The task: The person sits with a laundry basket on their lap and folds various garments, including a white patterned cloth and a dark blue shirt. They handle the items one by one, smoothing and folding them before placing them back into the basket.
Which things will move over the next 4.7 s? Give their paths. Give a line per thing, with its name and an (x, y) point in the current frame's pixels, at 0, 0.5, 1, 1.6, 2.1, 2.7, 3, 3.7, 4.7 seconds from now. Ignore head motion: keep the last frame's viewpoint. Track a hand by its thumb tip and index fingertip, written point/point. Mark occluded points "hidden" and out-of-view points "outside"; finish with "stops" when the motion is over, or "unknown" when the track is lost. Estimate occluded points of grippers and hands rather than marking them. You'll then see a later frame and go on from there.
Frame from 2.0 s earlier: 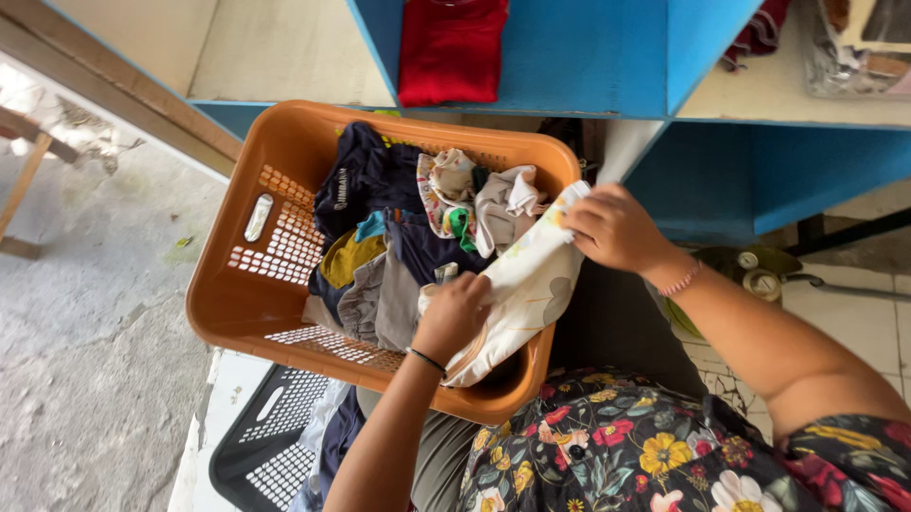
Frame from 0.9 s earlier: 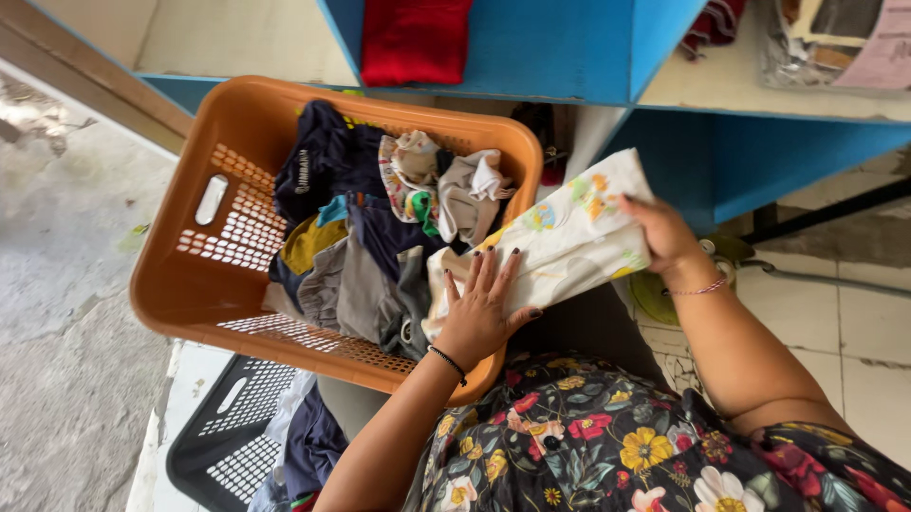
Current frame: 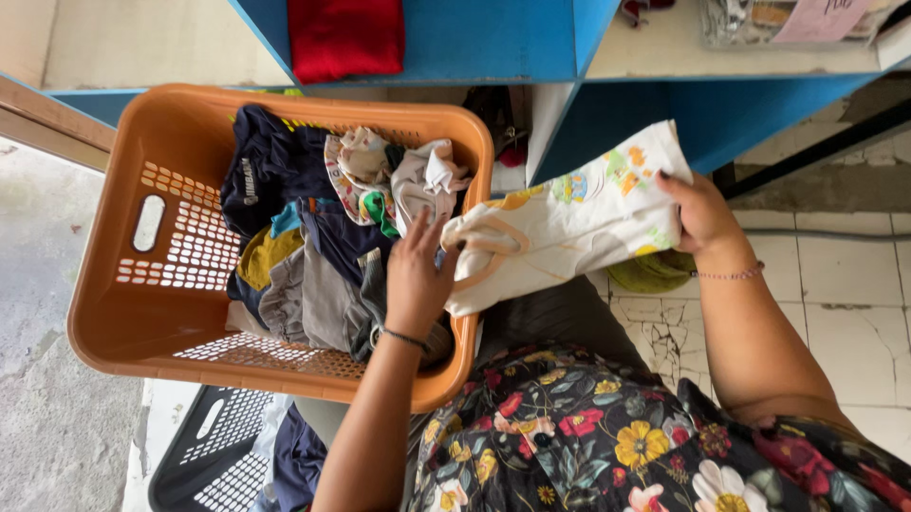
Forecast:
white patterned garment: (567, 222) (466, 260) (494, 256) (499, 229) outside (330, 5) stops
dark blue shirt: (275, 168) (275, 168) (275, 168) (275, 168) (275, 168) (275, 168) (275, 168) (277, 164) (210, 144)
left hand: (455, 247)/(442, 216) (460, 256)/(427, 216) (459, 252)/(436, 210) (382, 288)/(348, 255) (405, 310)/(380, 273) (400, 310)/(377, 272) (399, 308)/(377, 271) (395, 299)/(359, 254) (351, 258)/(249, 253)
right hand: (660, 177)/(637, 166) (504, 251)/(495, 198) (528, 239)/(508, 239) (514, 200)/(502, 209) outside (335, 198)/(302, 173) (378, 208)/(376, 204) (342, 189)/(327, 175) (397, 83)/(359, 44)

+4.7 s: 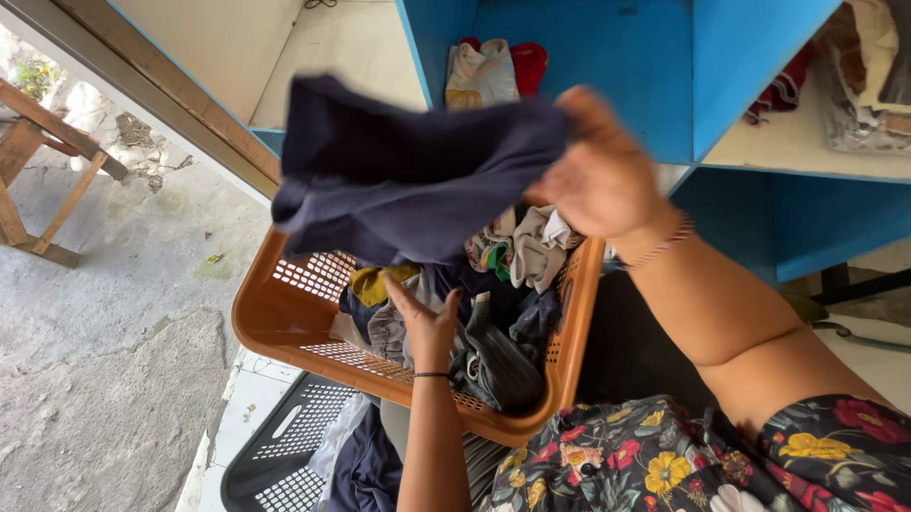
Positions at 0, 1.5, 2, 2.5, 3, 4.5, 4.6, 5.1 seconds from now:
dark blue shirt: (413, 174) (515, 273) (499, 287) (491, 305) (502, 291) (489, 300) (490, 307) (476, 319)
left hand: (458, 288)/(381, 267) (437, 270)/(433, 261) (591, 373)/(586, 313) (466, 356)/(462, 330) (503, 372)/(479, 314) (507, 367)/(514, 343) (505, 382)/(515, 361) (497, 383)/(505, 354)
right hand: (576, 147)/(564, 118) (668, 306)/(655, 299) (572, 353)/(555, 307) (560, 333)/(553, 320) (582, 322)/(583, 311) (590, 372)/(595, 368) (593, 391)/(583, 361) (600, 404)/(584, 375)

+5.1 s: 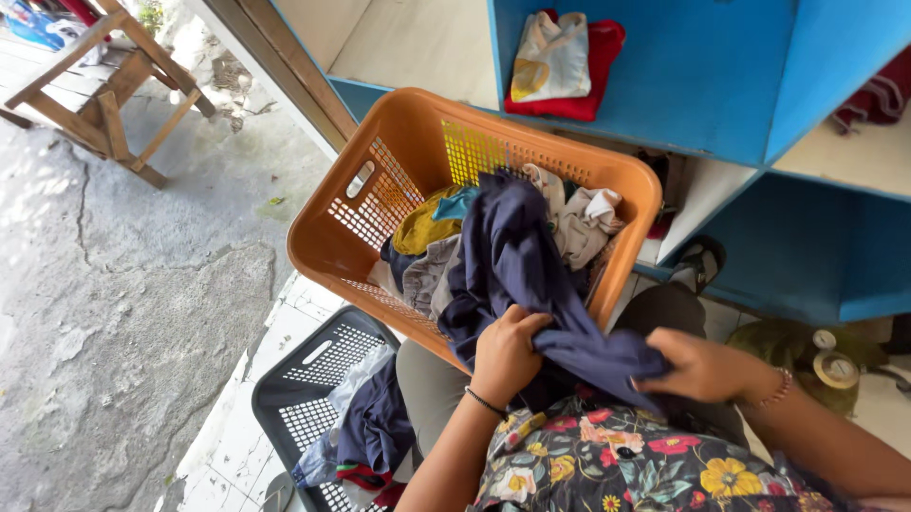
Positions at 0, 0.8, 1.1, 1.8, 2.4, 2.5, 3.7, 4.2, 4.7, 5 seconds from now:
dark blue shirt: (530, 284) (548, 301) (559, 297) (504, 294) (527, 279) (555, 275) (533, 277) (579, 294) (566, 278) (566, 300)
left hand: (539, 344)/(553, 318) (533, 338)/(541, 306) (529, 335)/(528, 318) (437, 244)/(450, 233) (457, 295)/(468, 262) (477, 271)/(455, 233) (440, 224)/(452, 218) (530, 273)/(542, 278) (536, 296)/(517, 257) (508, 282)/(516, 261)
right hand: (639, 388)/(628, 358) (651, 358)/(618, 320) (619, 241)/(610, 207) (588, 380)/(589, 366) (625, 235)/(621, 199) (654, 228)/(650, 193) (631, 312)/(630, 303) (598, 306)/(589, 276) (569, 320)/(589, 243) (583, 323)/(578, 262)

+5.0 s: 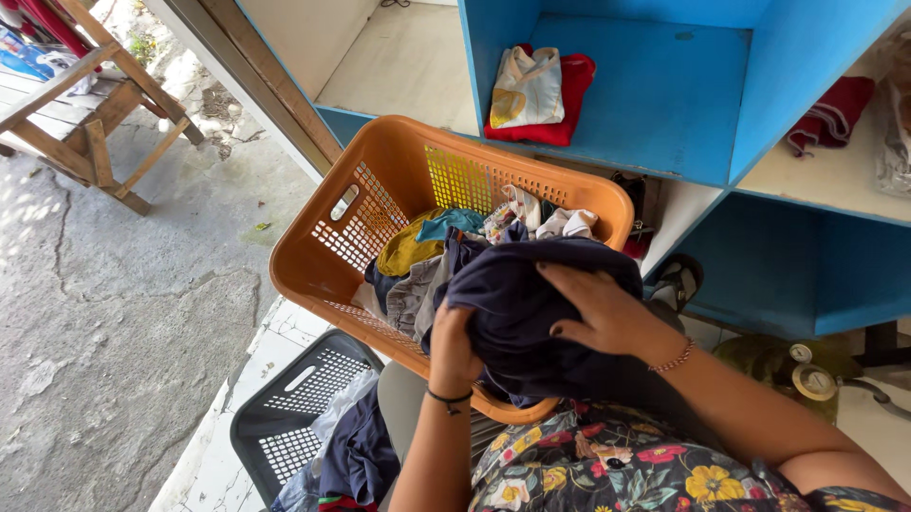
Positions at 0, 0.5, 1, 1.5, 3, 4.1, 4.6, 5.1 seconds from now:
dark blue shirt: (538, 316) (528, 310) (543, 288) (524, 312) (524, 314) (530, 309) (536, 313) (587, 248)
left hand: (482, 300)/(488, 280) (496, 305)/(509, 280) (493, 321)/(507, 297) (474, 304)/(497, 291) (501, 316)/(503, 308) (504, 311)/(505, 304) (485, 317)/(480, 297) (505, 230)/(474, 173)
right hand: (556, 338)/(548, 278) (549, 348)/(534, 305) (565, 335)/(547, 316) (558, 327)/(542, 299) (546, 321)/(536, 310) (544, 326)/(548, 320) (566, 306)/(563, 296) (728, 243)/(737, 225)

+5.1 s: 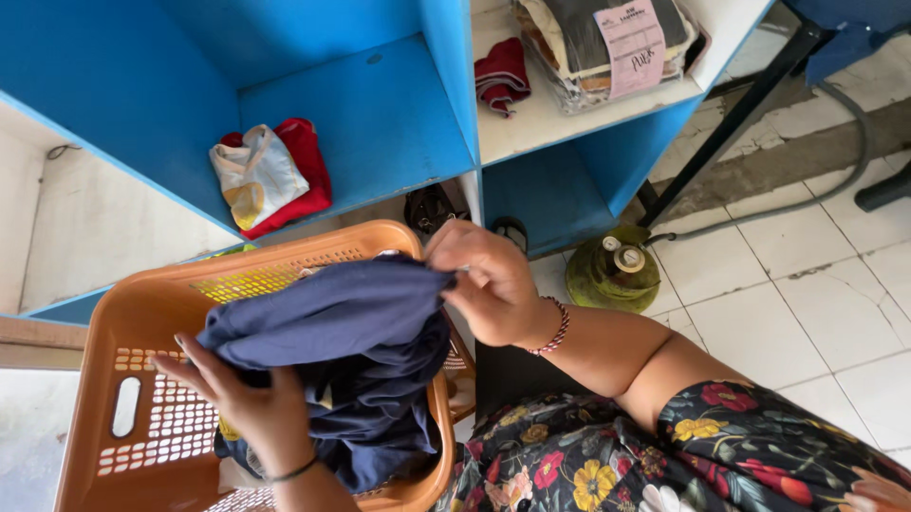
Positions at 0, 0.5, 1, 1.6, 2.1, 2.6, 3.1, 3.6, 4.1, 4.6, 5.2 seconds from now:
dark blue shirt: (349, 348) (348, 366) (351, 382) (342, 382) (337, 399) (336, 415) (320, 414) (333, 393) (337, 399) (352, 410) (332, 403)
left hand: (284, 358)/(200, 340) (346, 438)/(347, 433) (307, 456)/(309, 445) (374, 433)/(380, 426) (344, 431)/(355, 430) (379, 422)/(380, 411) (368, 423)/(364, 427) (386, 416)/(387, 417) (405, 418)/(380, 403) (351, 408)/(280, 398) (380, 414)/(383, 408)
right hand: (437, 290)/(431, 275) (385, 453)/(371, 440) (399, 419)/(403, 412) (396, 395)/(405, 382) (402, 391)/(399, 387) (400, 452)/(400, 446) (389, 430)/(382, 423) (419, 388)/(421, 378) (420, 398)/(406, 393) (458, 315)/(454, 306) (390, 420)/(383, 410)

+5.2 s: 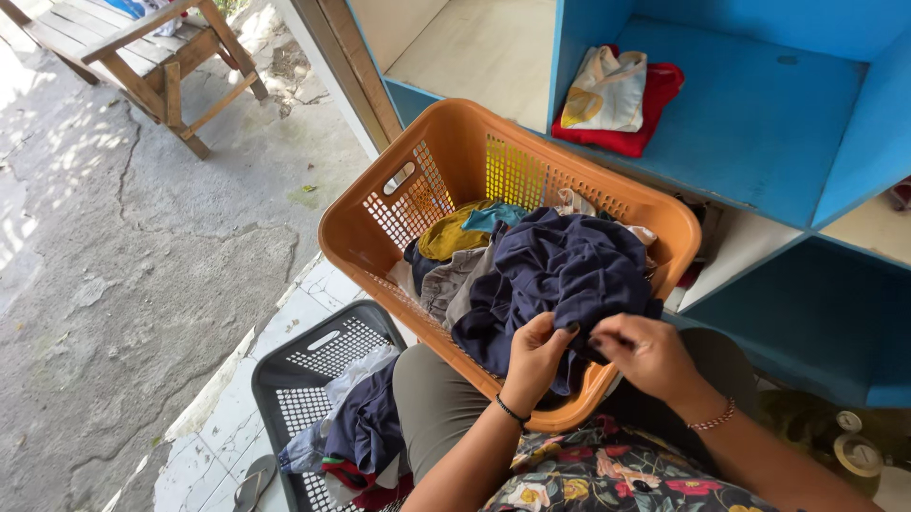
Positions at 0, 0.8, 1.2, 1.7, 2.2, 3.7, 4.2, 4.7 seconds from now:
dark blue shirt: (558, 287) (559, 278) (554, 289) (559, 287) (586, 278) (594, 274) (594, 270) (586, 273)
left hand: (575, 329)/(579, 327) (595, 344)/(588, 330) (587, 326)/(583, 325) (586, 317)/(583, 326) (574, 308)/(576, 319) (632, 332)/(630, 322) (603, 314)/(605, 291) (611, 313)/(613, 296)
right hand: (595, 339)/(598, 327) (615, 323)/(618, 315) (621, 325)/(624, 315) (612, 348)/(612, 333) (608, 339)/(610, 326) (651, 353)/(652, 333) (677, 332)/(667, 316) (644, 343)/(637, 330)

